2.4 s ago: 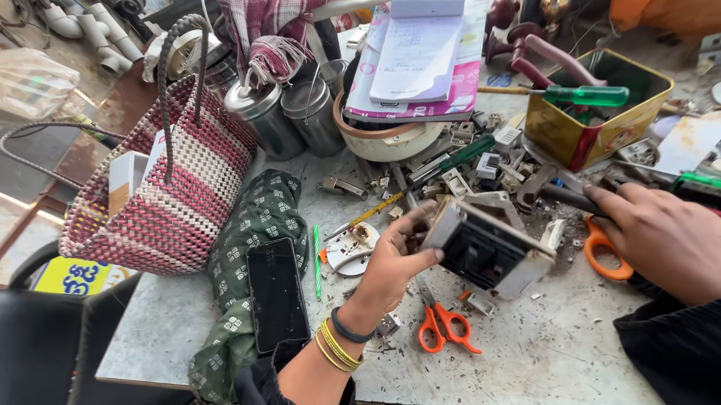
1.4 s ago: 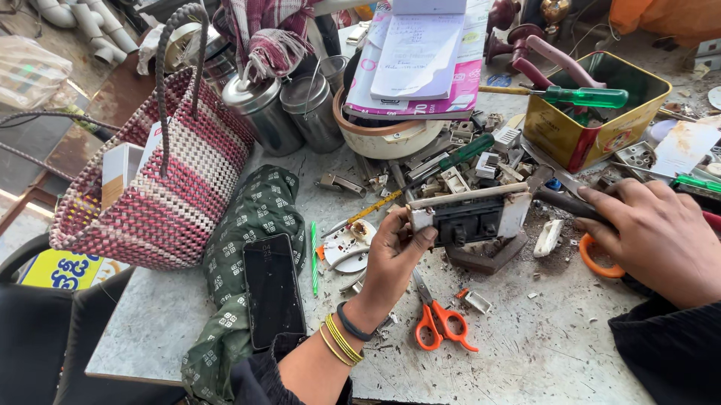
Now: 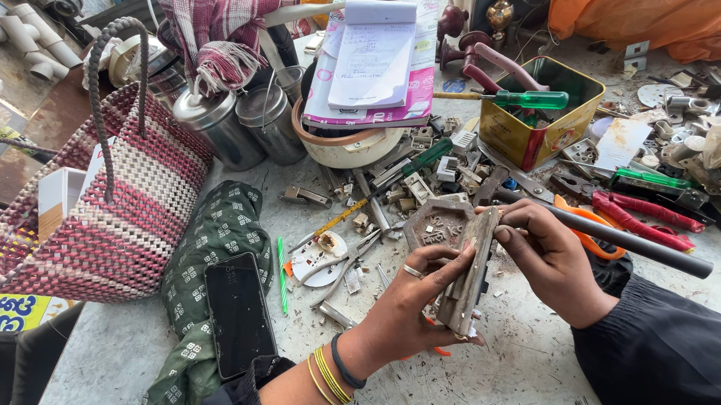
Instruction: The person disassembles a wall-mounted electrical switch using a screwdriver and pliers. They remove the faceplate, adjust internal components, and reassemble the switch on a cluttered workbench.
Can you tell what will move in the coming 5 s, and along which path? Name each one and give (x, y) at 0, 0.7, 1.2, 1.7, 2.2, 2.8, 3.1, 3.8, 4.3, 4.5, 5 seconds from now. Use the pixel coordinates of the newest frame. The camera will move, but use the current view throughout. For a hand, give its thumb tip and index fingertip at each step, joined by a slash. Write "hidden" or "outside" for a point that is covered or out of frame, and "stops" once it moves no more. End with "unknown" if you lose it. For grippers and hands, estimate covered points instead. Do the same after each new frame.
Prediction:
electrical switch plate with black module: (471, 272) (469, 299) (434, 310) (408, 282) (415, 262) (412, 270) (426, 251) (437, 274) (409, 242) (412, 240) (411, 246)
claw hammer with dark handle: (586, 227) (586, 227) (586, 227) (586, 227) (586, 227) (586, 227) (586, 227) (586, 227) (586, 227) (586, 227) (540, 225)
left hand: (476, 346)/(475, 250) (483, 347)/(448, 241) (450, 373)/(400, 247) (412, 308)/(364, 231) (409, 286)/(363, 218) (416, 310)/(361, 222) (405, 287)/(365, 224) (409, 295)/(416, 269) (390, 266)/(379, 227) (392, 265)/(363, 213) (394, 271)/(386, 250)
right hand: (502, 235)/(498, 231) (483, 268)/(485, 258) (453, 333)/(442, 273) (441, 345)/(424, 270) (463, 290)/(438, 263) (446, 326)/(433, 257) (470, 285)/(460, 243) (492, 279)/(480, 239) (609, 216)/(617, 201) (598, 233)/(607, 215) (532, 255)/(536, 226)

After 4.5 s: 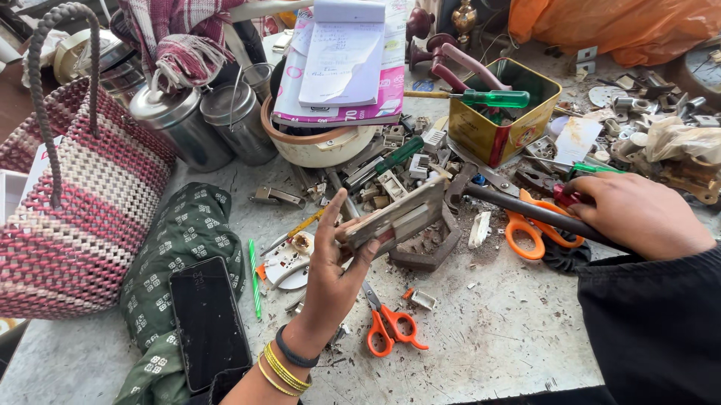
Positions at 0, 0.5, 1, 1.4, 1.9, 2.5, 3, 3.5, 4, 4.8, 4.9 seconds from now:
electrical switch plate with black module: (394, 217) (394, 224) (386, 231) (391, 232) (397, 231) (404, 240) (401, 206) (404, 224) (397, 233) stops
claw hammer with dark handle: (534, 213) (505, 211) (531, 199) (561, 191) (524, 198) (528, 197) (615, 156) (504, 202) (461, 230) (462, 204) (462, 200)
left hand: (375, 244)/(343, 192) (378, 250)/(368, 230) (363, 256)/(356, 238) (365, 258)/(358, 237) (355, 243)/(360, 221) (363, 242)/(361, 237) (384, 241)/(362, 226) (368, 273)/(371, 224) (393, 281)/(363, 214) (392, 280)/(353, 197) (391, 278)/(352, 198)
right hand: (567, 205)/(574, 189) (509, 229)/(511, 202) (531, 234)/(518, 219) (528, 246)/(516, 204) (535, 233)/(528, 175) (528, 254)/(522, 225) (604, 188)/(596, 212) (515, 232)/(514, 177) (481, 258)/(469, 213) (509, 231)/(496, 177) (504, 230)/(484, 179)

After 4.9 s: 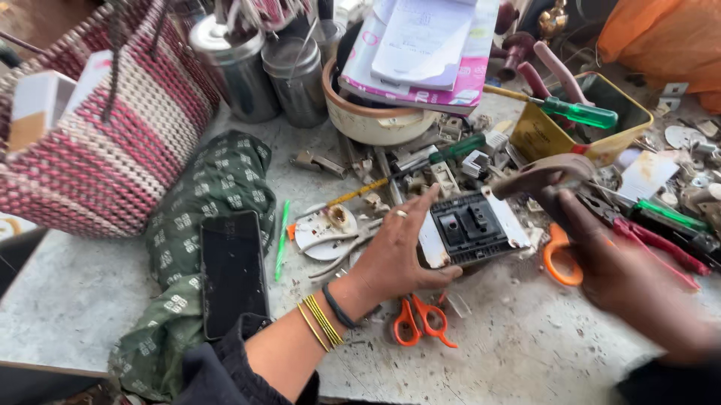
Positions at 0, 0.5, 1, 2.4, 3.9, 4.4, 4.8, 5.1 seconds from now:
electrical switch plate with black module: (471, 228) (483, 214) (489, 221) (472, 245) (474, 260) (476, 268) (480, 267) (481, 261)
claw hammer with dark handle: (566, 214) (548, 198) (576, 210) stops
left hand: (458, 277)/(434, 186) (456, 266)/(459, 187) (469, 264)/(485, 196) (465, 247)/(445, 186) (465, 265)/(464, 257) (457, 274)/(457, 259) (466, 282)/(472, 249) (467, 316)/(480, 276)
right hand: (588, 254)/(579, 196) (567, 216)/(557, 172) (528, 242)/(525, 208) (516, 254)/(501, 233) (513, 266)/(493, 251) (518, 282)/(503, 269) (517, 270)/(509, 272) (521, 264)/(505, 253)

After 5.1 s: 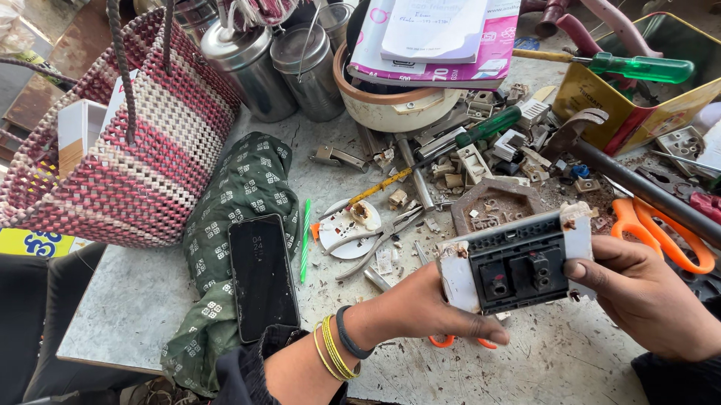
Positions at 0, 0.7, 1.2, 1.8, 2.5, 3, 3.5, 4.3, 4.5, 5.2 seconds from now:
electrical switch plate with black module: (517, 266) (528, 277) (522, 269) (524, 274) (524, 278) (517, 261) (516, 254) (520, 258) (514, 259) (491, 259)
left hand: (498, 338)/(514, 287) (507, 330)/(517, 300) (497, 314)/(500, 291) (498, 307)/(504, 284) (499, 305)/(508, 278) (481, 250)/(493, 242) (492, 258)/(499, 241) (500, 286)/(508, 255) (490, 280)/(518, 261) (405, 235)/(509, 204)
right hand: (569, 265)/(550, 251) (578, 264)/(558, 259) (571, 255)/(556, 268) (575, 254)/(551, 267) (576, 255)/(554, 257) (583, 237)/(560, 225) (577, 250)/(564, 216) (581, 252)/(566, 212) (579, 259)/(566, 220) (716, 174)/(720, 159)

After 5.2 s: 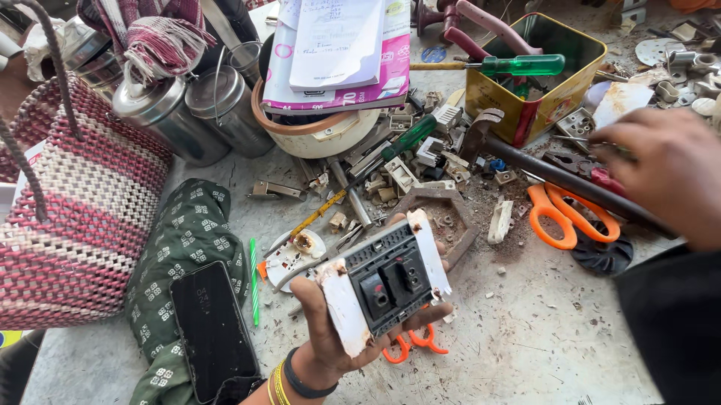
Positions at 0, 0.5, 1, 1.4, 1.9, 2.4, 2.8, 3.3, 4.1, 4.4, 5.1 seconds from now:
electrical switch plate with black module: (384, 281) (362, 296) (365, 270) (375, 259) (377, 264) (379, 278) (386, 299) (361, 288) (365, 296) (426, 334) (436, 326)
green-handled screwdriver: (588, 142) (561, 181) (535, 218) (466, 292) (479, 288) (476, 301) (476, 313) (484, 296) (501, 298) (478, 331) (505, 352)
left hand: (286, 279)/(401, 220) (247, 295)/(381, 226) (265, 275)/(384, 208) (288, 256)/(392, 204) (293, 258)/(391, 206) (313, 274)/(392, 219) (305, 296)/(403, 227) (256, 282)/(377, 217) (274, 296)/(384, 230) (341, 315)/(450, 265) (391, 339)/(458, 311)

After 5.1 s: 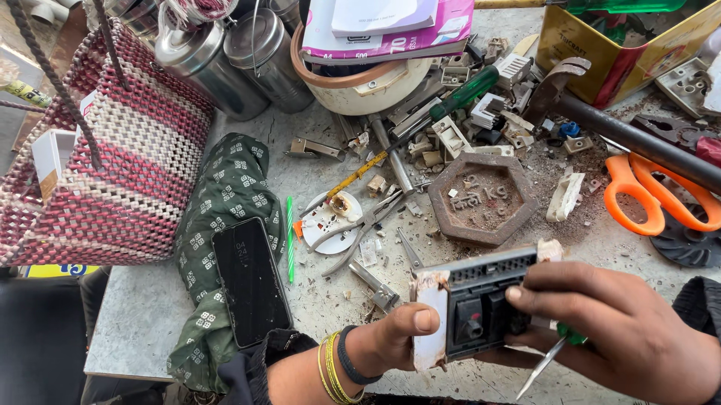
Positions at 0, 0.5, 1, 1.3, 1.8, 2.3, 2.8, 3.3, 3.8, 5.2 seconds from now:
electrical switch plate with black module: (484, 304) (499, 270) (443, 191) (442, 190) (448, 197) (459, 211) (427, 252) (410, 254) (418, 244) (432, 245)
green-handled screwdriver: (562, 340) (575, 295) (553, 252) (531, 252) (523, 247) (528, 252) (504, 286) (525, 275) (532, 266) (523, 279)
left hand: (434, 313)/(510, 290) (478, 327)/(492, 279) (431, 241)/(436, 215) (430, 232)/(435, 207) (440, 239)/(448, 216) (449, 268)/(451, 228) (366, 284)/(442, 230) (367, 278)/(437, 194) (367, 264)/(440, 182) (389, 268)/(453, 181)
right hand: (539, 342)/(520, 296) (552, 310)/(529, 251) (553, 280)/(523, 219) (553, 287)/(513, 225) (559, 294)/(509, 238) (563, 290)/(510, 242) (538, 315)/(488, 276) (562, 313)/(510, 266) (574, 300)/(524, 262) (567, 311)/(514, 267)

